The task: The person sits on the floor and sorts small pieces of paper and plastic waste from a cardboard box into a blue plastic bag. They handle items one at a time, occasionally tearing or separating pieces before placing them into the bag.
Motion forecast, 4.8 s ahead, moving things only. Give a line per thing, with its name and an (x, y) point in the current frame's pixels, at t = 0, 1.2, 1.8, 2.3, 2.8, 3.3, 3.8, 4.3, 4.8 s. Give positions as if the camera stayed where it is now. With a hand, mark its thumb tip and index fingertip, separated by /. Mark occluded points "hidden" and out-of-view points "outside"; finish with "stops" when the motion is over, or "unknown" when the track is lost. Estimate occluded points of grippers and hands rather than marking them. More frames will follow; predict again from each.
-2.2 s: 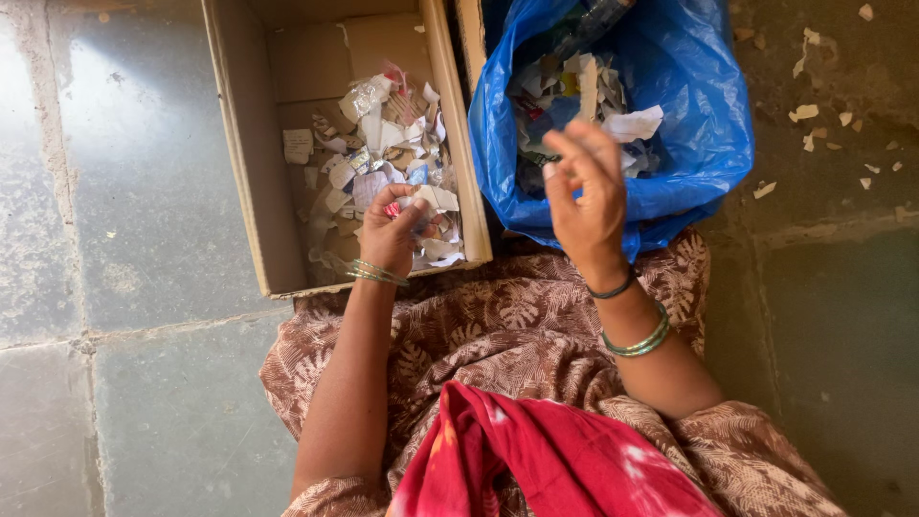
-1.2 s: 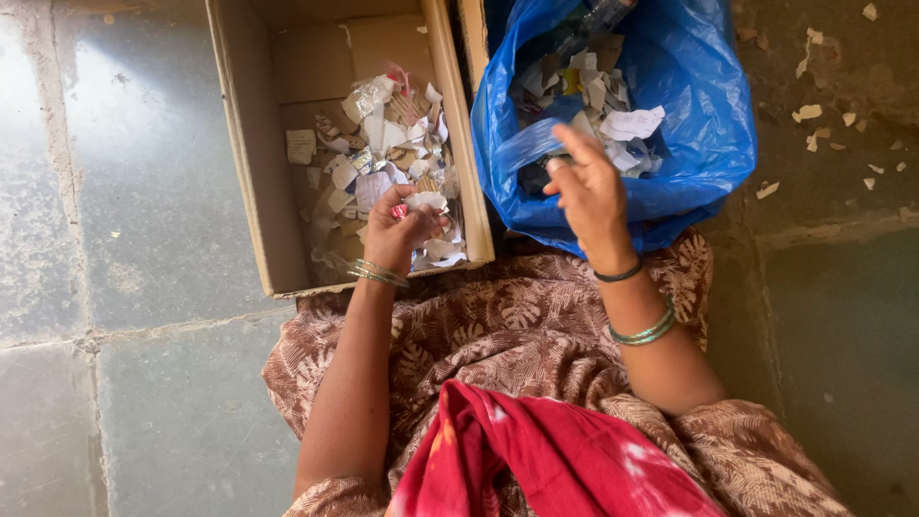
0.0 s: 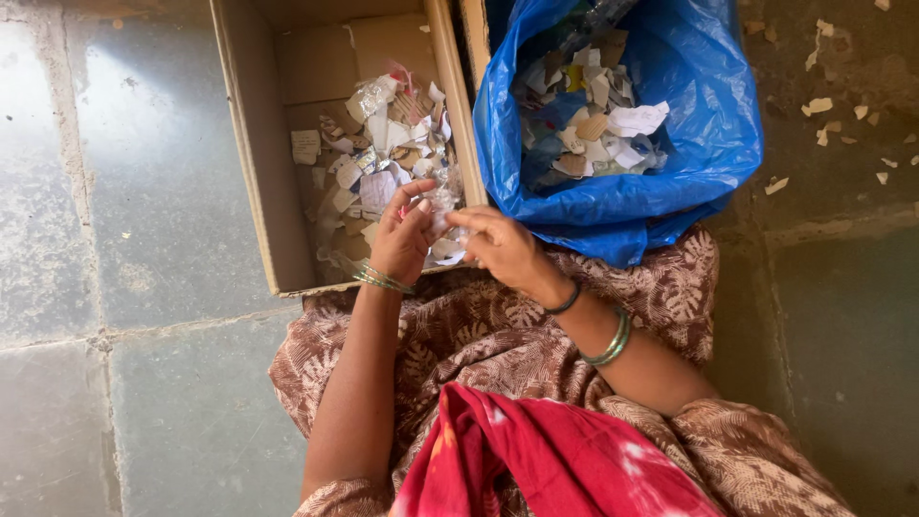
white paper strip: hidden hidden hidden hidden hidden (419, 211) (534, 135) (566, 120) (566, 120)
pink plastic wrapper: hidden hidden hidden hidden (396, 166) (395, 178) (395, 176) (436, 188) (617, 131)
greenish printed wrapper: hidden hidden hidden hidden (398, 196) (383, 203) (385, 199) (416, 211) (419, 204)
left hand: (425, 204)/(428, 186) (343, 186)/(353, 178) (397, 202)/(455, 168) (433, 205)/(433, 195) (391, 190)/(389, 168) (398, 194)/(400, 186) (399, 191)/(403, 184) (425, 206)/(432, 199) (429, 207)/(431, 201)
right hand: (466, 240)/(448, 218) (529, 169)/(522, 165) (575, 210)/(590, 164) (575, 237)/(572, 211) (522, 262)/(514, 244) (452, 238)/(440, 215) (558, 187)/(554, 161) (468, 210)/(456, 189) (553, 174)/(547, 151)

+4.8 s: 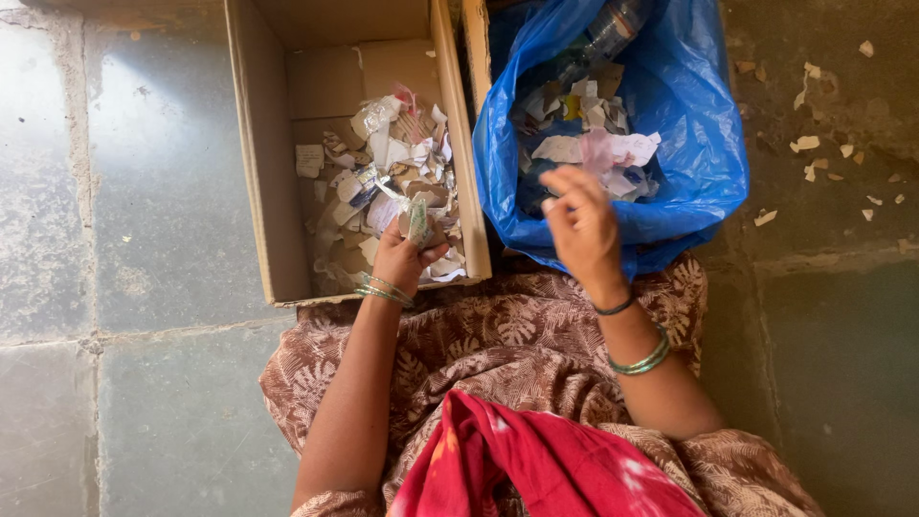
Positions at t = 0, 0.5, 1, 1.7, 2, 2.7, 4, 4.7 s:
greenish printed wrapper: (416, 221) (439, 212) hidden hidden hidden hidden hidden hidden
flat brown cardboard piece: hidden (414, 226) (419, 226) (421, 228) (428, 230) (426, 233) (551, 165) (551, 165)
left hand: (426, 225)/(428, 219) (423, 224)/(427, 216) (424, 220)/(433, 219) (428, 222)/(440, 216) (437, 228)/(447, 227) (435, 231)/(445, 231) (445, 258)/(454, 236) (442, 244)/(453, 220)
right hand: (546, 198)/(541, 176) (456, 246)/(447, 223) (525, 210)/(518, 196) (581, 166)/(576, 160) (489, 225)/(478, 221) (575, 173)/(572, 149) (470, 233)/(450, 222) (472, 237)/(452, 222)

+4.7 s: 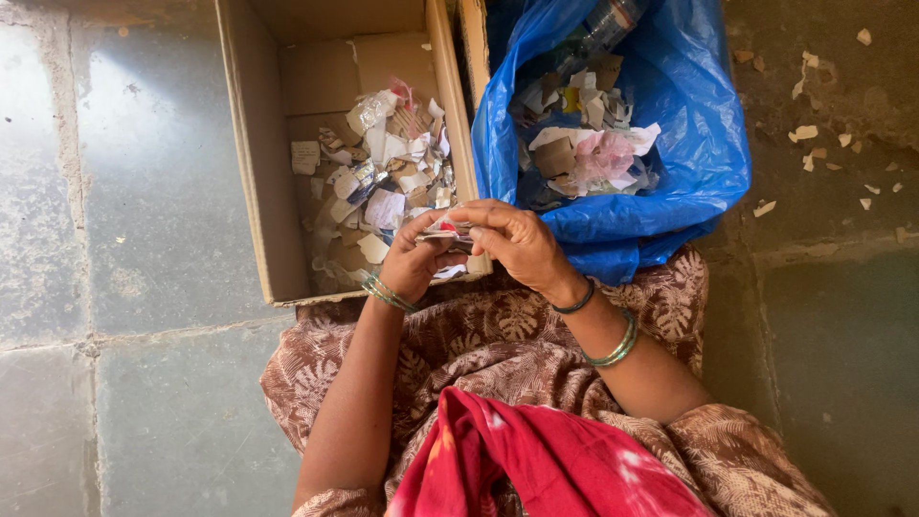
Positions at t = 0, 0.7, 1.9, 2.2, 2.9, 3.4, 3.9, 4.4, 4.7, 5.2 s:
brown cardboard scrap with red bit: (448, 230) (451, 222) (470, 202) (510, 182) (552, 155) stops
clear plastic wrapper with white label: hidden hidden (429, 201) (429, 196) (440, 208) (459, 177) (440, 177) (450, 173) (458, 180) (467, 172)
tan corrugated cardboard piece: hidden hidden (453, 235) (446, 229) (451, 242) (454, 232) (448, 241) (443, 244) (434, 242) (431, 231)
left hand: (443, 240)/(453, 215) (441, 231)/(444, 203) (436, 238)/(441, 210) (429, 233)/(428, 206) (445, 241)/(441, 214) (444, 238)/(441, 201) (427, 229)/(435, 200) (432, 220)/(434, 208) (429, 221)/(419, 191) (424, 215)/(418, 202)
right hand: (473, 232)/(453, 217) (465, 233)/(445, 214) (477, 209)/(472, 189) (526, 183)/(526, 160) (467, 222)/(445, 204) (470, 208)/(462, 168) (454, 218)/(449, 175) (471, 200)/(461, 162) (484, 188)/(483, 151) (494, 182)/(494, 145)

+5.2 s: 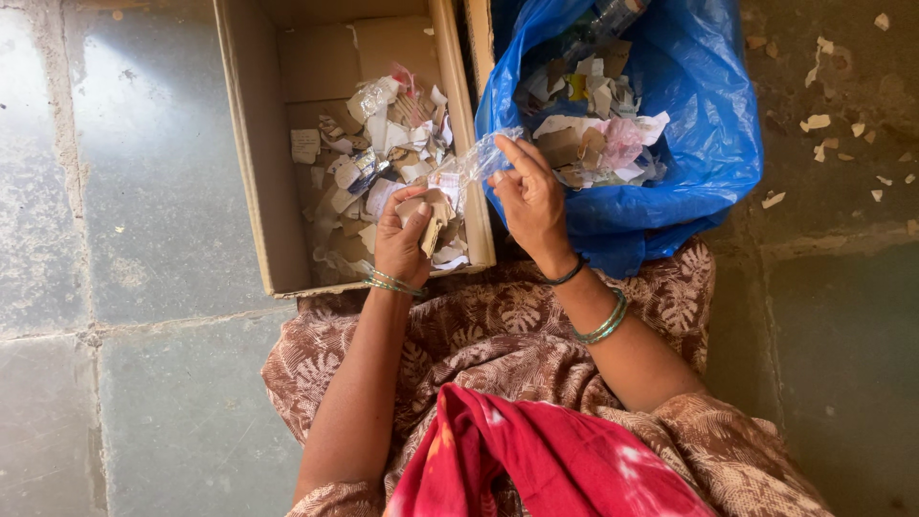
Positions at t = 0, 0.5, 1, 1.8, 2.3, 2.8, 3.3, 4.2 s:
clear plastic wrapper with white label: (471, 162) (606, 109) (627, 120) (627, 120) (627, 120) (627, 120) hidden hidden
left hand: (426, 207)/(420, 193) (417, 203)/(410, 191) (410, 202)/(397, 190) (437, 214)/(437, 199) (436, 214)/(437, 197) (429, 208)/(428, 195) (431, 208)/(429, 194) (446, 220)/(441, 205)
right hand: (499, 173)/(499, 135) (608, 139)/(639, 96) (458, 261)/(441, 239) (469, 212)/(450, 199) (482, 205)/(459, 188) (520, 181)/(514, 161) (468, 218)/(469, 210) (471, 211)/(475, 208)

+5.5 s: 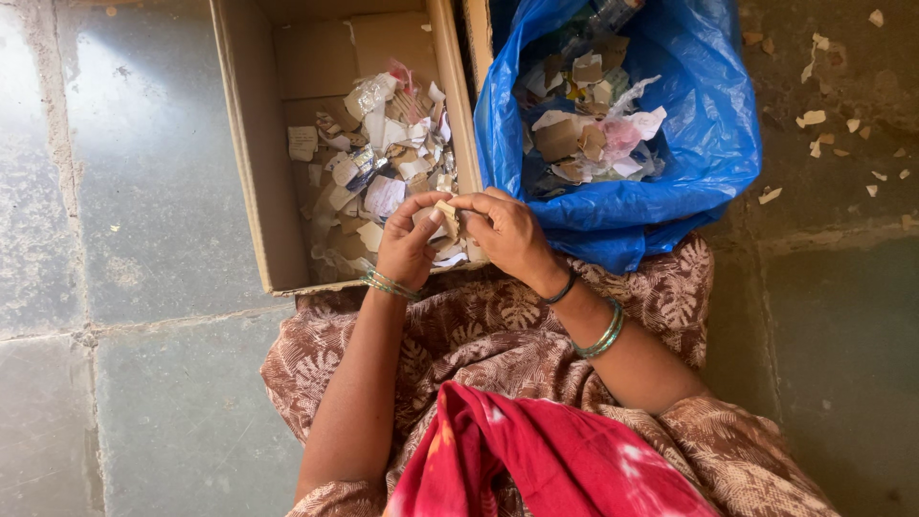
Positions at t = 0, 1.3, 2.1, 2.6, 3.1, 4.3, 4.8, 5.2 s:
tan corrugated cardboard piece: (447, 218) (434, 219) (581, 117) (593, 117) (593, 117) hidden hidden hidden
small corrugated cardboard scrap: hidden hidden (424, 191) (464, 186) (673, 47) stops
small white paper square: hidden hidden hidden hidden (422, 203) (576, 106) hidden hidden
left hand: (436, 215)/(442, 201) (422, 204)/(420, 194) (428, 203)/(433, 196) (435, 209)/(438, 193) (433, 210)/(423, 186) (382, 189)/(385, 186) (357, 123)/(341, 114) (382, 153)/(367, 117)
right hand: (467, 214)/(455, 199) (464, 224)/(453, 227) (572, 149)/(601, 109) (491, 204)/(475, 193) (455, 243)/(444, 228) (572, 177)/(590, 131) (458, 341)/(444, 329) (466, 366)/(425, 370)

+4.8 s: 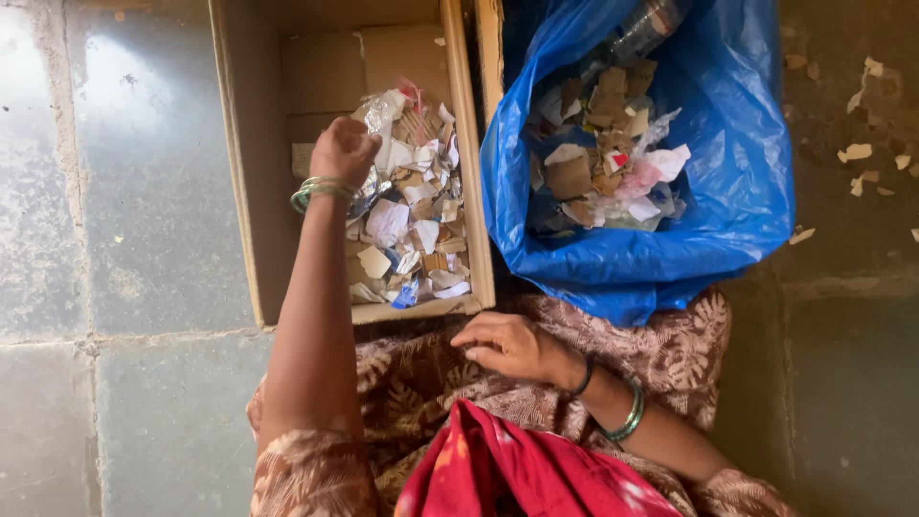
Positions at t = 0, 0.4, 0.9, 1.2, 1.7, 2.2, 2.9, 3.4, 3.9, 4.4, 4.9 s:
translucent plastic sheet: hidden hidden hidden (414, 144) (427, 222) (503, 154) (593, 170) stops
white paper rectangle: hidden hidden hidden hidden hidden (422, 243) (443, 221) (631, 135) (622, 136) stops
thin pink scrap: hidden hidden (390, 148) (365, 141) (372, 206) (381, 207) (378, 199) (377, 198) (382, 201) (450, 218) (573, 169)
left hand: (378, 137)/(363, 128) (402, 165)/(388, 130) (393, 155)/(391, 149) (372, 146)/(369, 150) (387, 212)/(388, 209) (394, 211)/(399, 211) (388, 199)/(403, 197) (378, 191)/(399, 184) (378, 193)/(391, 184) (449, 218)/(461, 217) (362, 196)/(359, 186)
right hand: (472, 354)/(458, 341) (477, 380)/(437, 382) (461, 349)/(445, 331) (475, 325)/(463, 309) (491, 247)/(469, 221) (527, 199)/(518, 179) (478, 249)/(463, 230) (587, 209)/(592, 178) (526, 233)/(514, 213) (525, 245)/(512, 233) (623, 176)/(617, 159)

